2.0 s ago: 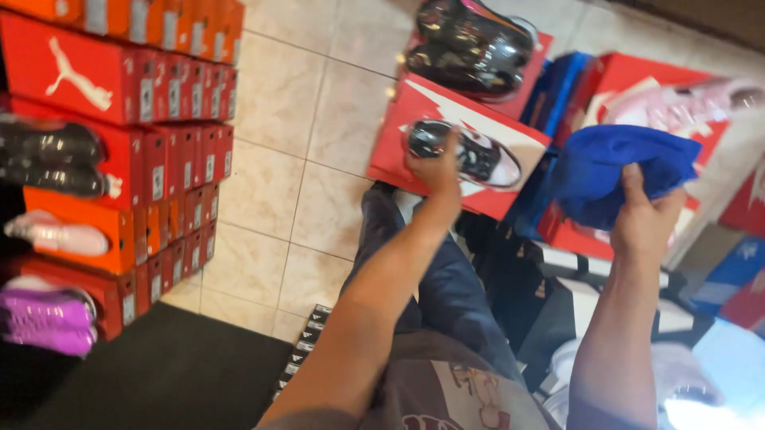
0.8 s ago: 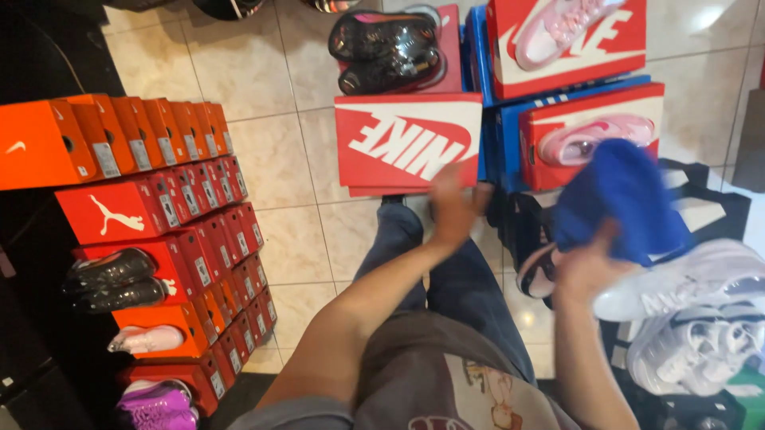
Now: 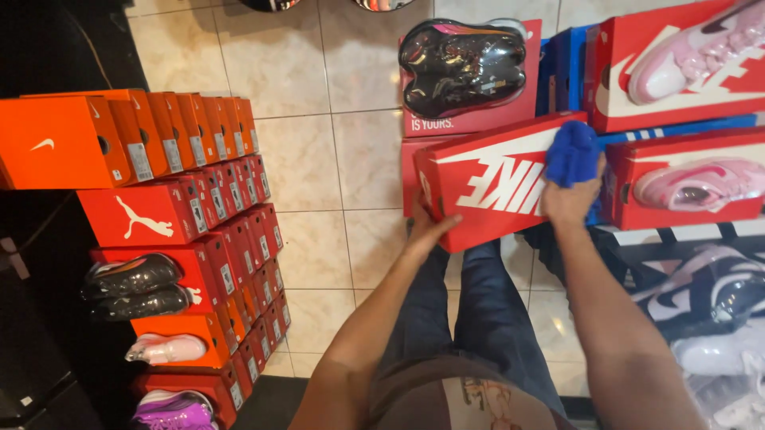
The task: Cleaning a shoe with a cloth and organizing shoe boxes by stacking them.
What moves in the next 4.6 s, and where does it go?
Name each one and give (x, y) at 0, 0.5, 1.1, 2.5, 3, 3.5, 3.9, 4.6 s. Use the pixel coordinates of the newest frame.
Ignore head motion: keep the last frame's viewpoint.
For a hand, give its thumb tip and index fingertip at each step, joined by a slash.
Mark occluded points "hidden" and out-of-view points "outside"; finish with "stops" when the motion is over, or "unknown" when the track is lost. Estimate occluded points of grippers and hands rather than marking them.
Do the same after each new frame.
blue cleaning cloth: (573, 154) (529, 146) (466, 211) (667, 422) (716, 372) outside outside (427, 321)
black and white sneaker: (699, 293) (699, 293) (699, 293) (699, 293) (702, 337) (680, 419) outside (313, 334)
red Nike shoe box: (500, 182) (467, 209) (471, 203) (368, 286) (469, 349) (415, 388) (419, 412) (315, 366)
left hand: (470, 214)/(421, 185) (430, 252)/(385, 218) (457, 263)/(394, 216) (287, 353)/(330, 301) (393, 379)/(377, 323) (333, 400)/(316, 334) (347, 408)/(338, 346) (271, 404)/(287, 366)
right hand: (557, 159)/(593, 147) (492, 177)/(554, 164) (454, 234)/(473, 208) (634, 371)/(651, 342) (717, 334)/outside outside/(725, 374) outside (354, 318)/(378, 303)

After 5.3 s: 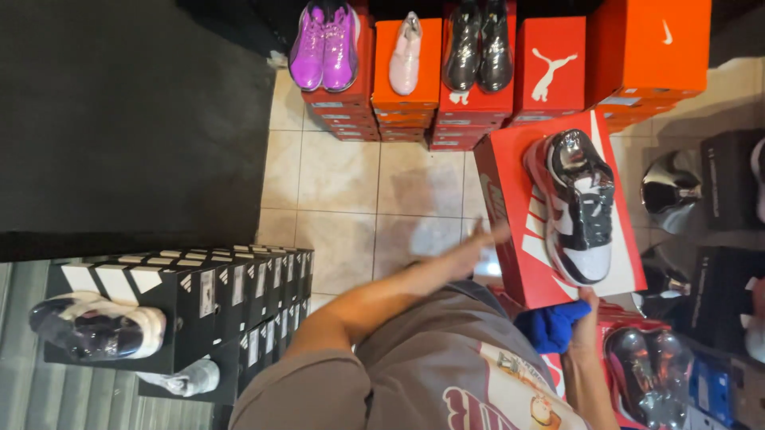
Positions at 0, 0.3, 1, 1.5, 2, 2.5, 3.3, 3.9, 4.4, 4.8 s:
blue cleaning cloth: (551, 326) (539, 301) (555, 206) (562, 126) (552, 159) (541, 207) (531, 203) (554, 232) (576, 260) (501, 285)
black and white sneaker: (571, 205) (560, 181) (562, 105) (565, 44) (545, 14) outside (571, 4) outside stops
red Nike shoe box: (559, 211) (555, 191) (582, 94) (588, 23) (573, 2) outside outside stops
left hand: (509, 227)/(483, 217) (533, 258)/(485, 228) (545, 166)/(515, 147) (551, 94)/(523, 88) (529, 68)/(519, 64) (544, 38)/(521, 46) (591, 23)/outside (547, 200)/(549, 194) (552, 265)/(568, 256) (508, 272)/(511, 273)
right hand: (581, 280)/(559, 272) (562, 252)/(554, 286) (574, 158)/(571, 171) (578, 80)/(576, 103) (552, 124)/(548, 135) (553, 179)/(549, 183) (537, 172)/(538, 174) (561, 229)/(571, 224) (557, 296)/(562, 296) (513, 297)/(506, 293)

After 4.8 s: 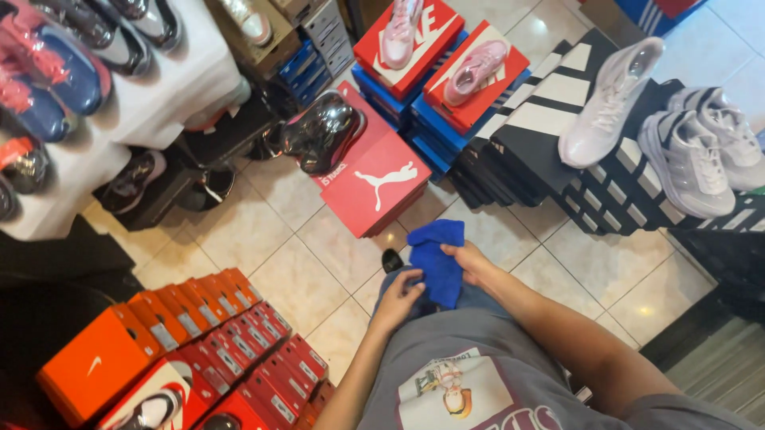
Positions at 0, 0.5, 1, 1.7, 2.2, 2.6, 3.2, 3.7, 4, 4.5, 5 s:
blue cleaning cloth: (438, 259) (502, 258) (403, 173) (406, 163) (384, 184) (378, 197) (435, 169) (373, 220) (345, 229) (377, 193) (387, 199)
red Puma shoe box: (377, 185) (377, 185) (377, 185) (367, 201) (356, 191) (355, 186) (371, 200) (329, 205) (343, 210) (350, 226) (353, 263)
left hand: (422, 285)/(420, 273) (308, 331)/(309, 329) (359, 294)/(359, 292) (349, 238)/(355, 240) (329, 236)/(346, 231) (330, 219)/(350, 230) (366, 237)/(338, 232) (372, 256)/(339, 233) (379, 258)/(376, 245) (364, 256)/(335, 224) (307, 276)/(323, 274)
right hand: (437, 245)/(439, 243) (513, 244)/(517, 242) (410, 195)/(406, 164) (408, 184)/(414, 159) (383, 207)/(375, 180) (384, 216)/(370, 194) (427, 172)/(439, 171) (377, 229)/(371, 219) (354, 249)/(342, 236) (375, 198)/(395, 198) (398, 192)/(390, 206)

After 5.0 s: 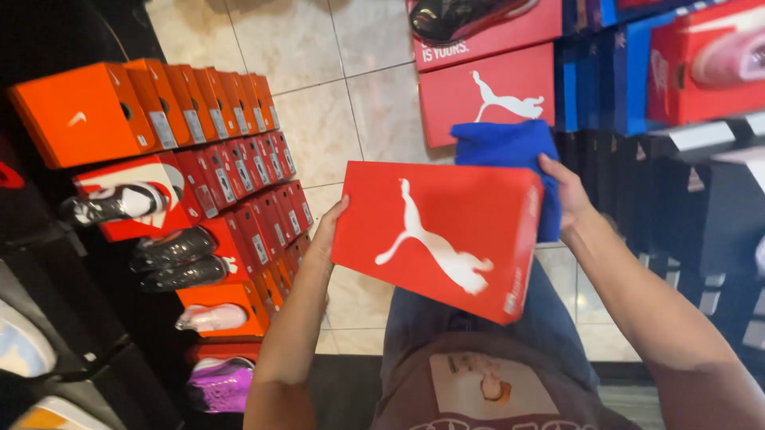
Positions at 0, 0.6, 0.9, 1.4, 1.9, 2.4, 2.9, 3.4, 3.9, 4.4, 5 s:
blue cleaning cloth: (512, 153) (510, 176) (512, 167) (549, 157) (563, 247) (548, 190) (555, 198) (550, 177) (542, 172) (546, 173) (549, 177)
red Puma shoe box: (436, 236) (434, 251) (437, 248) (436, 213) (510, 202) (506, 151) (512, 143) (521, 125) (507, 129) stops
left hand: (348, 198)/(365, 199) (348, 229)/(369, 235) (346, 234)/(368, 232) (338, 174)/(348, 160) (527, 139)/(477, 67) (525, 159)/(476, 128) (526, 122)/(490, 119) (541, 185)/(497, 131) (510, 189)/(497, 132) (456, 153)/(447, 108) (455, 142)/(452, 100)
right hand: (538, 155)/(508, 163) (518, 177)/(488, 184) (531, 158)/(487, 173) (562, 174)/(515, 182) (528, 185)/(500, 194) (537, 170)/(519, 171) (551, 144)/(534, 149) (540, 159)/(522, 160) (521, 161)/(517, 160) (534, 166)/(527, 167) (537, 170)/(531, 169)

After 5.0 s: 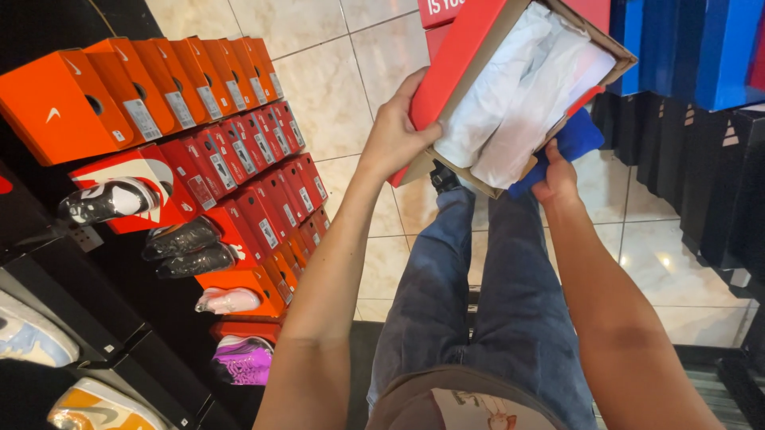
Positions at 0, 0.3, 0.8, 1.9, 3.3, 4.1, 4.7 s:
blue cleaning cloth: (565, 146) (555, 183) (537, 199) (436, 200) (502, 233) (438, 180) (499, 248)
red Puma shoe box: (516, 93) (515, 95) (507, 95) (493, 110) (502, 110) (485, 92) (483, 87)
left hand: (438, 124)/(435, 67) (435, 121)/(433, 70) (431, 122)/(421, 67) (432, 117)/(428, 61) (443, 154)/(438, 89) (431, 103)/(435, 71) (480, 116)/(472, 54)
right hand: (551, 138)/(544, 136) (546, 184)/(552, 180) (542, 203)/(544, 186) (430, 186)/(460, 155) (523, 203)/(513, 196) (441, 164)/(453, 136) (484, 216)/(515, 201)

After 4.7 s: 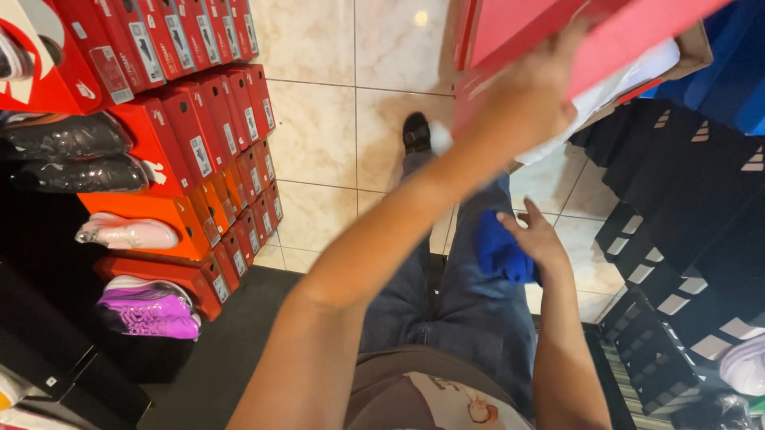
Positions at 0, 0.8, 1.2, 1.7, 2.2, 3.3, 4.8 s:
blue cleaning cloth: (504, 248) (661, 202) (534, 94) (638, 70) (642, 54) outside outside
red Puma shoe box: (580, 72) (561, 80) (563, 73) (553, 109) (348, 195) (319, 48) (328, 80)
red Puma shoe box: (508, 24) (508, 24) (508, 24) (508, 24) (508, 24) (508, 24) (585, 20)
left hand: (558, 107)/(586, 22) (475, 94)/(437, 86) (460, 99)/(441, 93) (509, 165)/(470, 135) (352, 250)/(357, 232) (336, 75)/(341, 60) (484, 46)/(478, 12)
right hand: (500, 215)/(527, 199) (628, 231)/(698, 188) (487, 154)/(504, 88) (606, 101)/(647, 103) (674, 44)/(691, 40) outside outside

